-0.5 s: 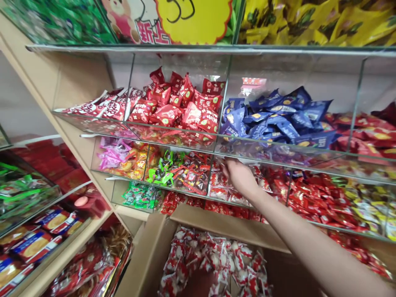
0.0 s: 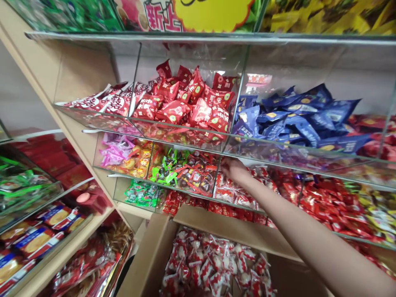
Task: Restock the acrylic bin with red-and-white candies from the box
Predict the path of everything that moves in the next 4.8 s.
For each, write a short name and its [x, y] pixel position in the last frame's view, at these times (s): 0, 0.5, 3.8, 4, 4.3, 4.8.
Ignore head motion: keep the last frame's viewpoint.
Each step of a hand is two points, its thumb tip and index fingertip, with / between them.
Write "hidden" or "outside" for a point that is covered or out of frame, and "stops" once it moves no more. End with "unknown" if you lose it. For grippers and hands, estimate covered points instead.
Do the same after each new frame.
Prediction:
right hand: [223, 168]/[222, 167] [230, 173]/[233, 172] [233, 220]/[230, 222] unknown

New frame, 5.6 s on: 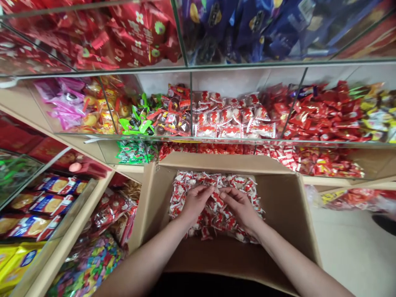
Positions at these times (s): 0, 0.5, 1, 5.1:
left hand: [214, 187]/[215, 192] [214, 187]/[216, 189] [222, 197]/[218, 187] unknown
right hand: [221, 197]/[220, 194] [223, 201]/[222, 195] [227, 194]/[227, 184] [220, 232]/[213, 227]

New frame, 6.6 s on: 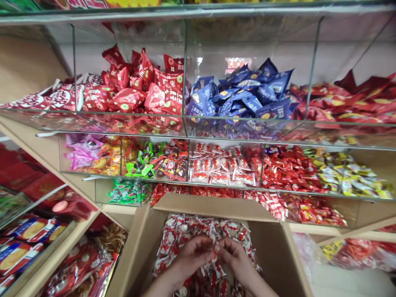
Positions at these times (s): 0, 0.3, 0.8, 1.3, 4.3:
red-and-white wrapped candy: [215, 250] [212, 245] [211, 240] [211, 243] hidden
left hand: [214, 253]/[214, 244] [214, 253]/[216, 247] [212, 242]/[209, 236] [207, 238]/[206, 235] [204, 270]/[202, 264]
right hand: [215, 248]/[219, 256] [215, 246]/[216, 250] [223, 244]/[224, 240] [216, 261]/[213, 248] [205, 266]/[200, 262]

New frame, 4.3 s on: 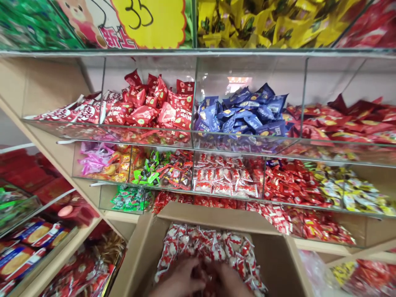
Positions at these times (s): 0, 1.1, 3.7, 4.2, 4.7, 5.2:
left hand: [207, 286]/[205, 280] [206, 247]/[205, 250] unknown
right hand: [208, 282]/[204, 277] [215, 273]/[211, 258] unknown

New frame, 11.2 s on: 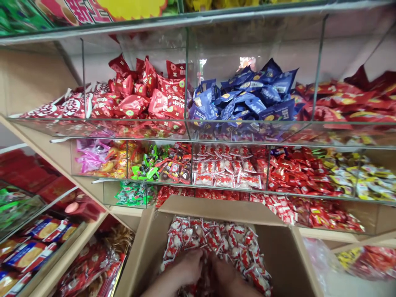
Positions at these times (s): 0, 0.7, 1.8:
right hand: [213, 278]/[206, 263] [235, 246]/[233, 257] [235, 249]/[234, 257]

